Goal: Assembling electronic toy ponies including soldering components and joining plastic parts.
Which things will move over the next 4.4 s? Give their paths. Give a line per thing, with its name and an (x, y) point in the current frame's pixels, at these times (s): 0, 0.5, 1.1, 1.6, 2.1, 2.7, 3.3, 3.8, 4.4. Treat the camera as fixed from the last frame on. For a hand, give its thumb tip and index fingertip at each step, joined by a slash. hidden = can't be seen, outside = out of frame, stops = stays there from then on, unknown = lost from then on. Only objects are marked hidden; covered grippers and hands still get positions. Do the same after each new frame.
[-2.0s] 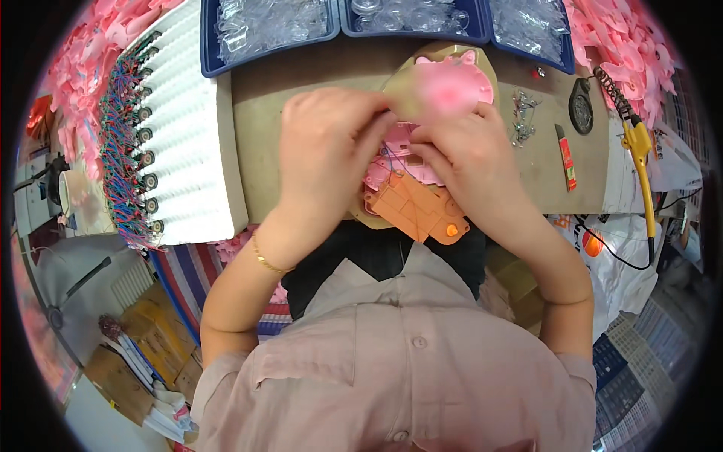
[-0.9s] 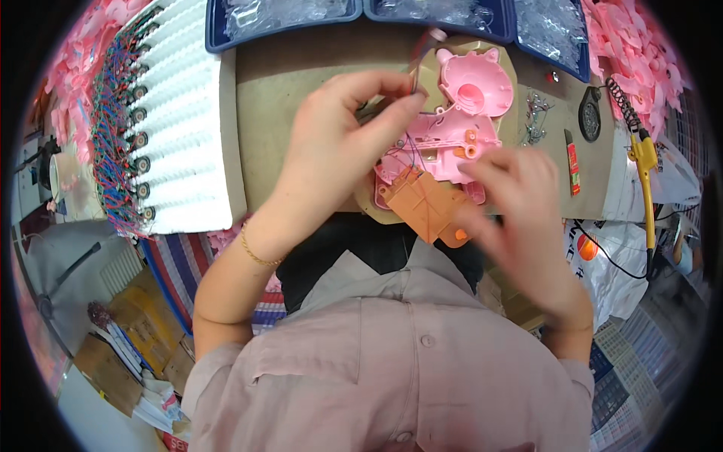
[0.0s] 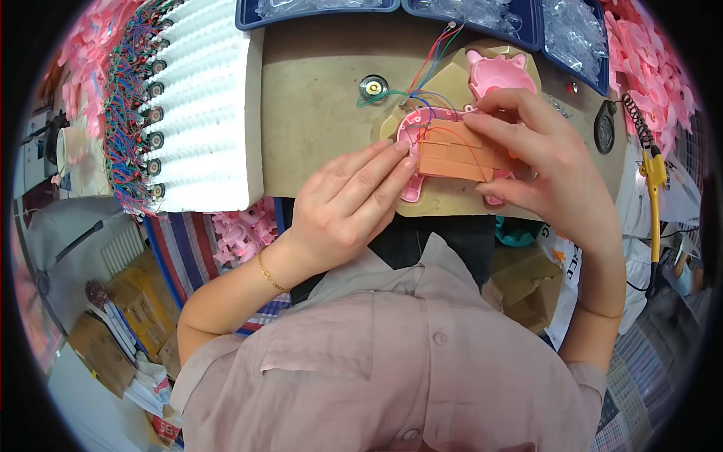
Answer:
orange gearbox module: (461, 153) (495, 148) (475, 151) stops
small round speaker with wires: (374, 87) (374, 87) (374, 87) (391, 77) (409, 68) (505, 61) (499, 84) (494, 103) (508, 104)
left hand: (387, 189)/(412, 158) (443, 159)/(471, 127) (396, 108)/(384, 110) (446, 106)/(426, 90) (418, 120)/(418, 92) (432, 128)/(437, 113) (438, 115)/(435, 108) (444, 111)/(441, 100) (439, 115)/(436, 110)
right hand: (499, 180)/(475, 118) (520, 179)/(531, 128) (479, 72)/(459, 49) (483, 87)/(469, 71) (506, 149)/(510, 138) (487, 77)/(477, 57) (508, 104)/(520, 98) (506, 108)/(505, 93) (498, 197)/(507, 179)

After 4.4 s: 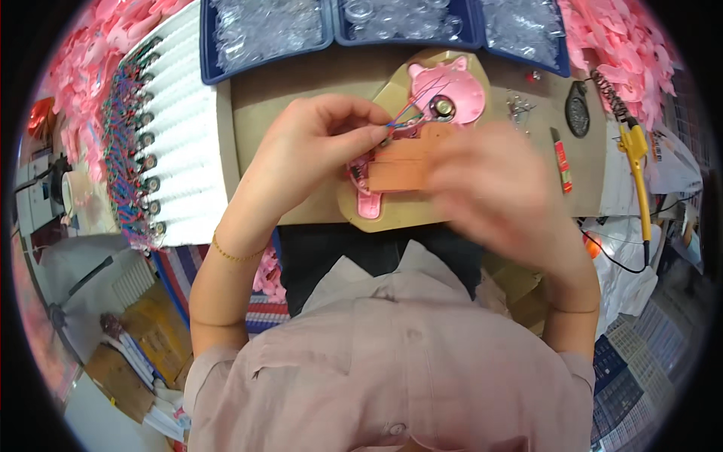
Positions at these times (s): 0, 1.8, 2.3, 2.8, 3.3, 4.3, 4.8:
pink pony half shell with blue linkage: hidden hidden hidden hidden hidden outside (152, 149)
clear plastic wheel: hidden hidden hidden hidden hidden (520, 144) (478, 173)
left hand: (379, 133)/(381, 128) (415, 196)/(435, 178) (409, 203)/(430, 183) (417, 202)/(440, 179) (416, 225)/(429, 197) outside (146, 184)/(179, 126)
right hand: (438, 200)/(439, 182) (484, 217)/(484, 211) (477, 166)/(475, 152) (484, 162)/(485, 152) (408, 66)/(404, 54) (517, 158)/(511, 123) (487, 186)/(490, 157)

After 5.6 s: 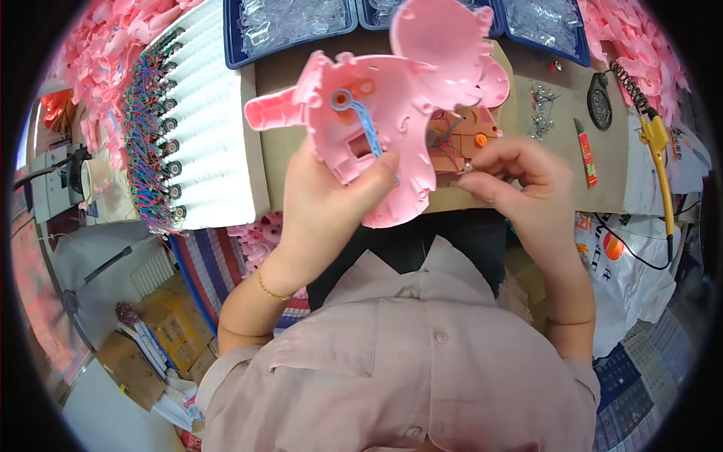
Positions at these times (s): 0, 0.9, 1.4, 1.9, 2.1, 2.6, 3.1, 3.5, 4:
pink pony half shell with blue linkage: (384, 113) (401, 121) (425, 115) (490, 115) (489, 109) (473, 111) (412, 121) (418, 121) (425, 140)
left hand: (394, 160)/(380, 121) (418, 173)/(399, 129) (417, 184)/(410, 121) (406, 156)/(431, 133) (425, 171)/(435, 134) (416, 196)/(440, 156) (410, 192)/(441, 164) (407, 192)/(448, 159) (402, 196)/(455, 165)
right hand: (465, 182)/(467, 167) (436, 165)/(446, 150) (470, 148)/(479, 136) (485, 162)/(439, 107) (493, 140)/(449, 98) (462, 122)/(436, 98) (482, 122)/(477, 95) (475, 163)/(490, 156) (455, 135)/(434, 137)

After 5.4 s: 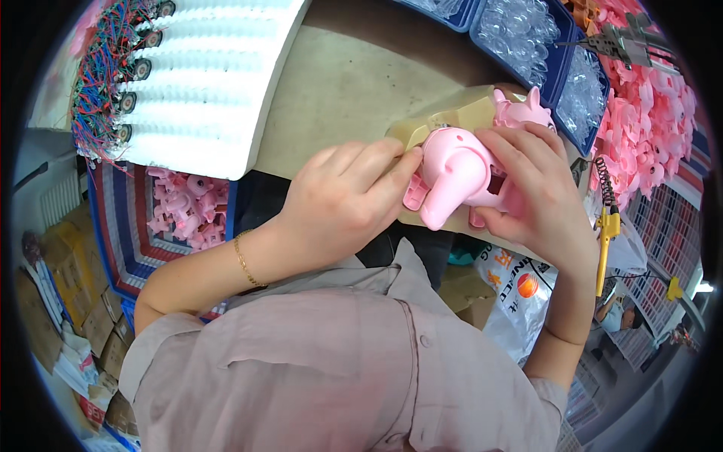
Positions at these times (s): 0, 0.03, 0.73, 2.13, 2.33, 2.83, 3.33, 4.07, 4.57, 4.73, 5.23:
pink pony half shell with blue linkage: (480, 169) (480, 170) (514, 178) (508, 170) stops
left hand: (391, 187)/(414, 156) (391, 187)/(413, 155) (468, 207)/(530, 158) (477, 200)/(491, 164) (489, 211)/(506, 162) (480, 193)/(509, 160) (518, 74)/(513, 64) (527, 97)/(525, 88) (520, 88)/(513, 77) (524, 91)/(517, 79) (531, 92)/(518, 81)
right hand: (486, 215)/(484, 137) (485, 215)/(483, 137) (522, 225)/(521, 216) (523, 82)/(526, 100) (586, 100)/(573, 108) unknown

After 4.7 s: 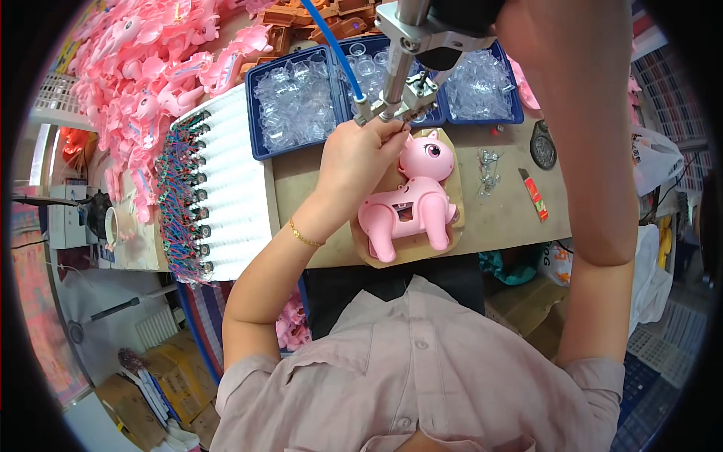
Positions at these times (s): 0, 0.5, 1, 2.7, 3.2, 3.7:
auto-feed electric screwdriver: (420, 40) (433, 32) (460, 53) (530, 97) (525, 187) (591, 75)
left hand: (403, 135)/(399, 128) (407, 131)/(399, 130) (416, 186)/(422, 152) (418, 196)/(422, 159) (417, 191)/(424, 161) (351, 111)/(349, 109)

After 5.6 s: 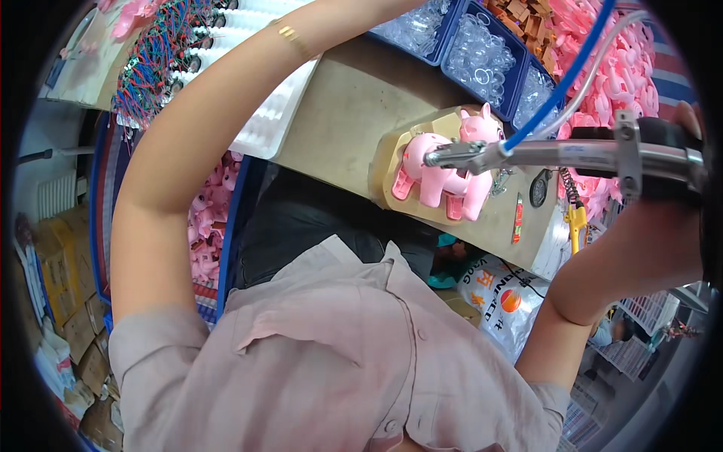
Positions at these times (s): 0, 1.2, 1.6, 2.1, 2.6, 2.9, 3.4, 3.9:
pink pony half shell with orange linkage: (403, 185) (403, 185) hidden hidden hidden hidden (341, 199) (367, 210)
pink pony half shell with blue linkage: (454, 162) (454, 162) (445, 167) (431, 168) (432, 162) (436, 164) (363, 154) (395, 178)
clear plastic wheel: hidden hidden hidden hidden hidden hidden (410, 91) (412, 112)
auto-feed electric screwdriver: (610, 156) (547, 76) (577, 57) stops
left hand: outside (481, 374)/(491, 362) (457, 219)/(498, 173) (441, 188)/(471, 139) (434, 197)/(457, 169) (444, 189)/(478, 162) (412, 185)/(436, 152) (421, 172)/(431, 165)
right hand: (701, 196)/(695, 185) (682, 199)/(684, 183) (514, 215)/(522, 197) (473, 184)/(475, 173) (460, 212)/(465, 186) (502, 167)/(505, 152) (549, 123)/(554, 116) (576, 129)/(580, 123)

